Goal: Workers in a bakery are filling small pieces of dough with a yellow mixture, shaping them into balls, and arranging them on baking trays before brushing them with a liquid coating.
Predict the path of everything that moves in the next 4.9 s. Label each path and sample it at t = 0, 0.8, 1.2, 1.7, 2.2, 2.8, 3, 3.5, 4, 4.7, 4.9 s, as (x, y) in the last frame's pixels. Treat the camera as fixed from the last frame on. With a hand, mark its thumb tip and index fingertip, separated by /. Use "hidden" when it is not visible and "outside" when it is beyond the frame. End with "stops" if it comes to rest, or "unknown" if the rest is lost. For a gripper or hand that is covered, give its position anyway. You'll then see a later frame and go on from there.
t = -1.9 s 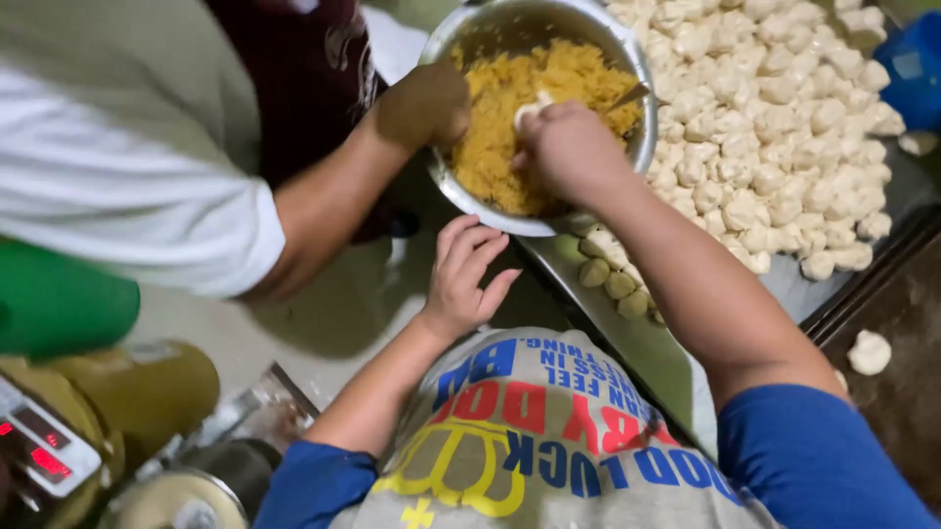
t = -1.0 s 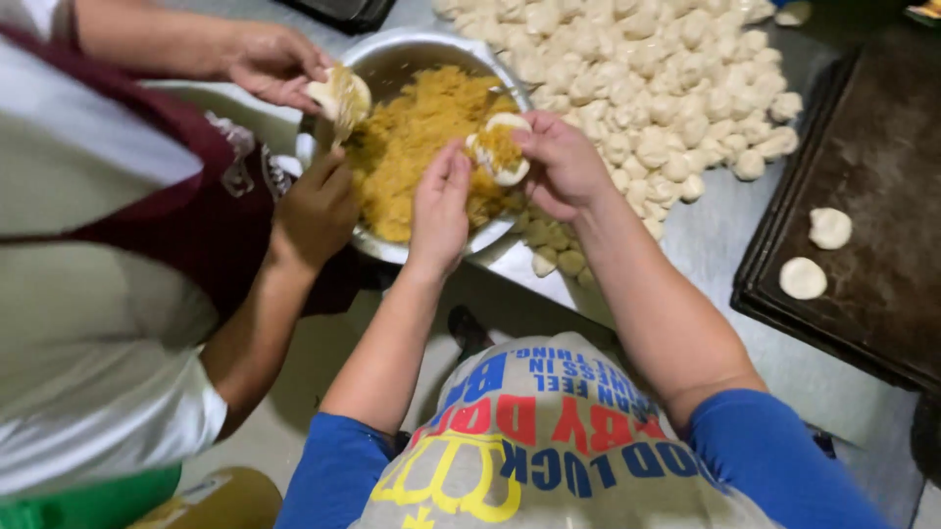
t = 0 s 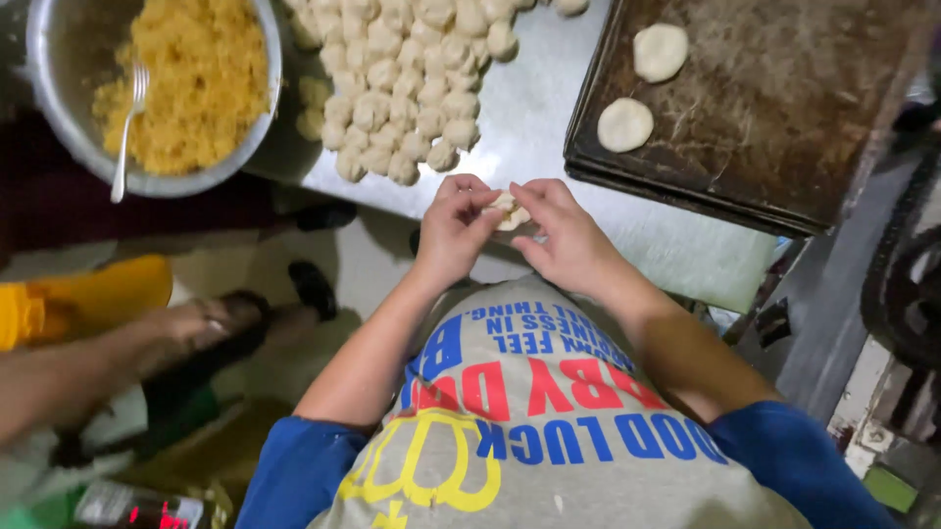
small white dough piece: (509, 210) (537, 222) (541, 217) (530, 221) (599, 122) (620, 125) stops
small white dough piece: hidden hidden hidden hidden (479, 135) (428, 165) (400, 164) (233, 68) (258, 17) (336, 92) (412, 138)
left hand: (500, 216)/(498, 196) (519, 225)/(524, 212) (519, 227)/(532, 195) (446, 161)/(446, 150) (475, 134)/(468, 125) (381, 160)/(388, 159) (326, 176)/(323, 157) (240, 247)/(186, 209) (141, 224)/(90, 207) (246, 77)/(287, 69) (352, 132)/(363, 116)
right hand: (518, 239)/(509, 186) (542, 236)/(545, 221) (525, 231)/(543, 197) (522, 223)/(535, 211) (585, 56)/(590, 57) (419, 166)/(415, 164) (385, 144)/(388, 148) (188, 110)/(185, 90) (196, 59)/(190, 33) (291, 97)/(302, 77) (389, 144)/(387, 125)

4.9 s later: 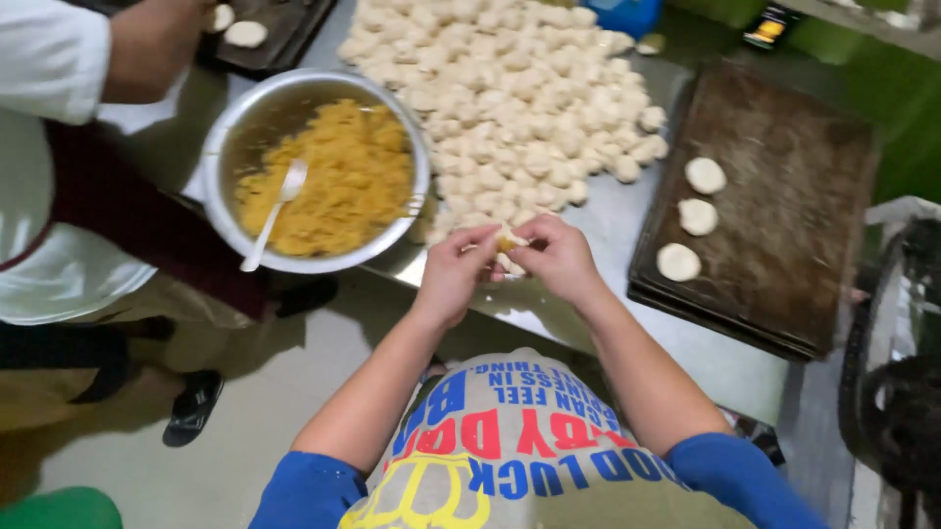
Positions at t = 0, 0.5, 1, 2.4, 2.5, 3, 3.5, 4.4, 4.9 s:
small white dough piece: (509, 250) (576, 314) (586, 320) (931, 139) (805, 101) (718, 129) stops
small white dough piece: hidden hidden hidden (616, 261) (606, 257) (564, 252) (460, 280) (355, 151) (368, 149)
left hand: (494, 239)/(495, 229) (602, 335)/(590, 309) (593, 330)/(589, 304) (617, 255)/(610, 266) (595, 251)/(597, 257) (545, 248)/(543, 250) (400, 272)/(416, 258) (275, 234)/(258, 217) (261, 143)/(247, 132)
right hand: (511, 252)/(513, 237) (598, 326)/(595, 304) (604, 332)/(613, 306) outside (889, 97)/(871, 106) (570, 266)/(566, 244) (462, 273)/(464, 271) (352, 154)/(357, 141) (366, 168)/(369, 154)

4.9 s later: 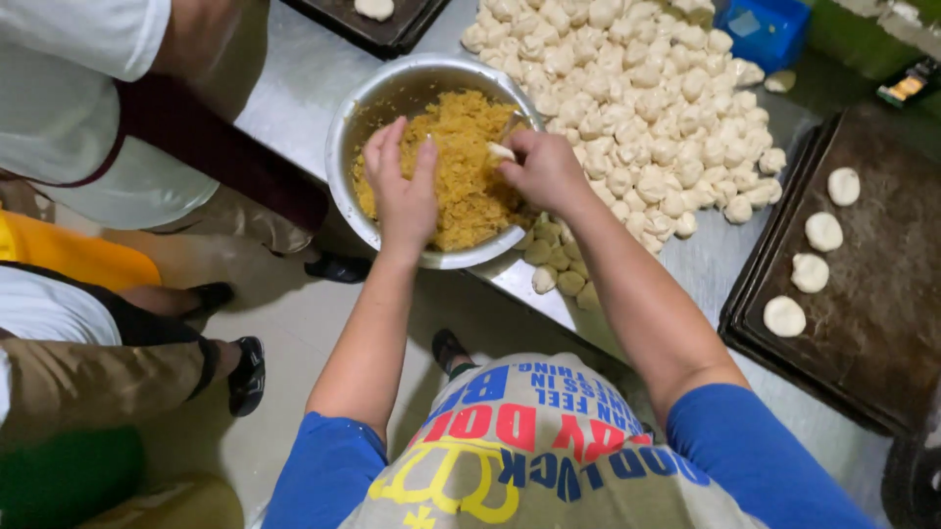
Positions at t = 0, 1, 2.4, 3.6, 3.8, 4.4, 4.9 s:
small white dough piece: (501, 151) (588, 243) (659, 348) outside (921, 146) (867, 142) (867, 142)
small white dough piece: hidden hidden hidden hidden (691, 261) (635, 282) (557, 293)
left hand: (424, 137)/(402, 119) (606, 260)/(603, 226) (652, 356)/(646, 342) (660, 242)/(659, 235) (697, 259)/(696, 255) (622, 267)/(623, 271) (535, 281)/(535, 239)
right hand: (496, 171)/(500, 156) (617, 269)/(614, 242) (709, 371)/(705, 379) outside outside (639, 292)/(645, 294) (559, 270)/(563, 275)

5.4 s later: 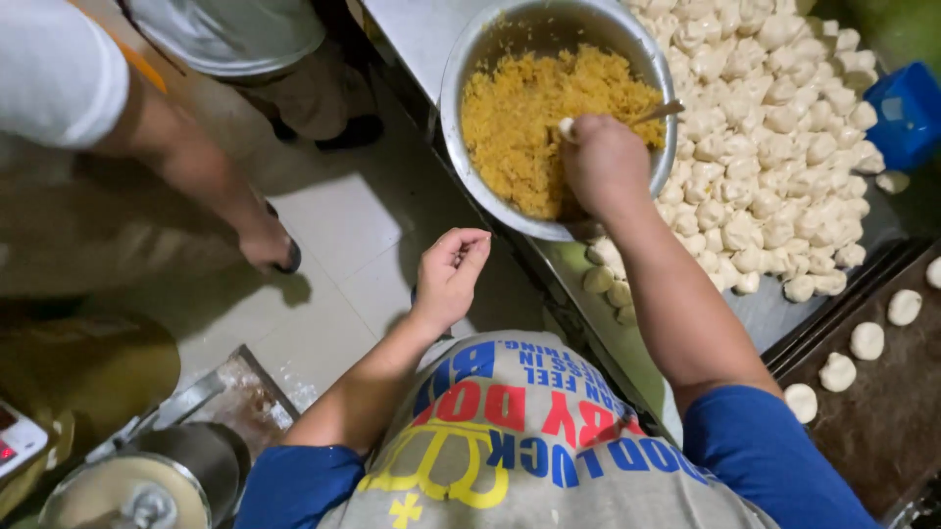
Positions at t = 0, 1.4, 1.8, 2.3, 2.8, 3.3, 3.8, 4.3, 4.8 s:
small white dough piece: (569, 129) (633, 164) (687, 244) (716, 375) (696, 389) (671, 375) (685, 382) outside (869, 438)
left hand: (486, 242)/(491, 234) (618, 130)/(631, 138) (667, 243)/(682, 216) (709, 363)/(712, 350) (704, 390)/(699, 379) (674, 374)/(672, 368) (674, 382)/(694, 372) (641, 354)/(655, 340) (705, 308)/(707, 299)
right hand: (564, 146)/(577, 143) (632, 168)/(648, 153) (702, 254)/(705, 235) (707, 400)/(730, 362) (690, 390)/(686, 391) (668, 374)/(670, 376) (690, 382)/(711, 372) (933, 492)/outside (823, 418)/(859, 432)

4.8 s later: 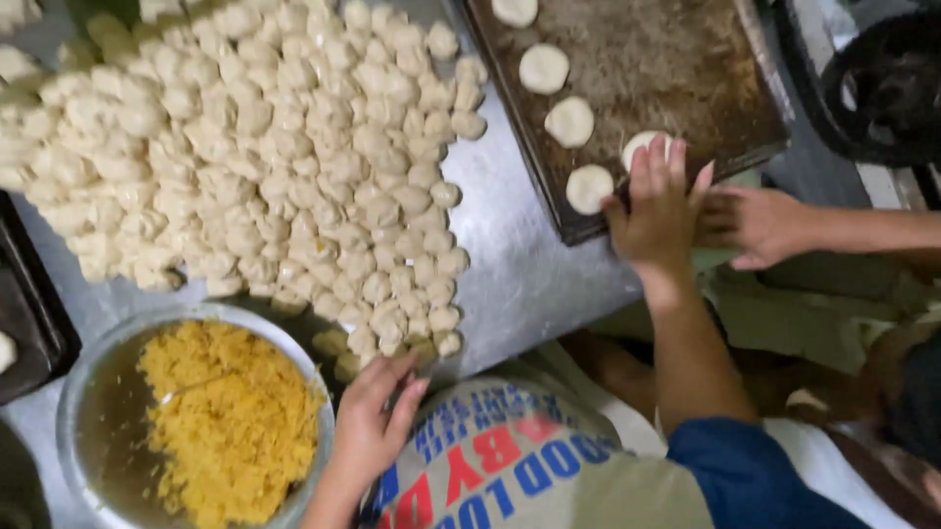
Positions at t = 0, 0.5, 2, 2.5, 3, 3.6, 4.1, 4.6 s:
small white dough piece: hidden hidden (303, 449) (353, 475) (224, 409) (276, 383) (372, 348) (524, 284)
left hand: (419, 384)/(419, 353) (368, 493)/(367, 449) (275, 498)/(292, 475) outside outside outside/(127, 520) (343, 395)/(330, 380) (522, 292)/(517, 283)
right hand: (605, 201)/(640, 149) (539, 218)/(564, 163) (301, 494)/(277, 492) (346, 458)/(346, 457) (210, 468)/(218, 459) (215, 459)/(218, 431) (362, 372)/(340, 366) (533, 291)/(532, 286)

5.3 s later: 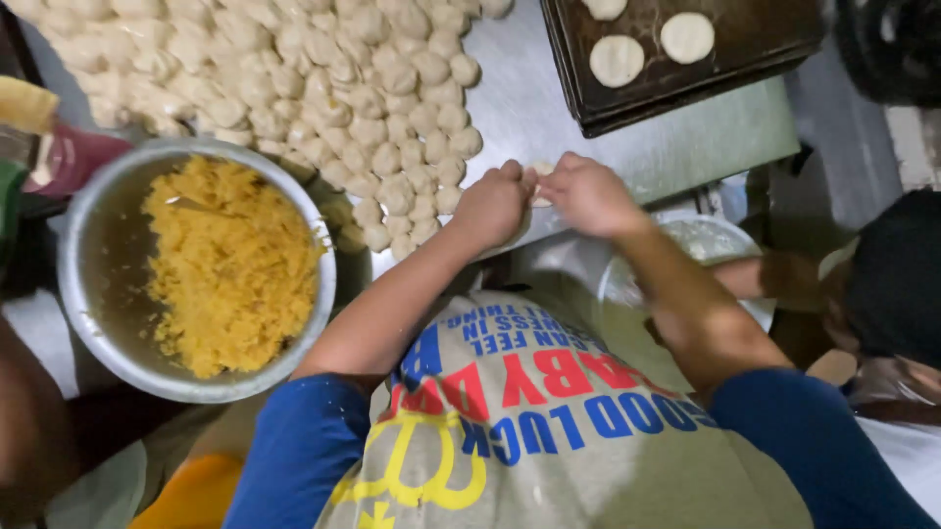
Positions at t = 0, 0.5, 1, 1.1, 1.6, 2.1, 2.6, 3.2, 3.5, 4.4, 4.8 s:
small white dough piece: (540, 182) (570, 143) outside outside outside outside outside outside outside outside hidden
small white dough piece: hidden hidden (427, 197) (435, 169) (343, 271) (285, 354) (219, 271) (250, 204) (241, 250) (401, 185) (524, 209)
left hand: (542, 180)/(526, 183) (454, 219)/(457, 197) (450, 182)/(439, 177) (433, 170)/(426, 164) (331, 274)/(329, 278) (226, 368)/(223, 357) (239, 438)/(142, 417) (204, 422)/(142, 415) (219, 364)/(155, 350) (395, 196)/(379, 169) (516, 203)/(515, 195)
right hand: (542, 194)/(542, 189) (574, 144)/(584, 117) (517, 124)/(512, 105) (456, 200)/(439, 150) (363, 268)/(350, 255) (297, 332)/(295, 324) (234, 286)/(222, 273) (261, 226)/(255, 197) (229, 258)/(228, 237) (426, 215)/(387, 158) (522, 197)/(528, 193)

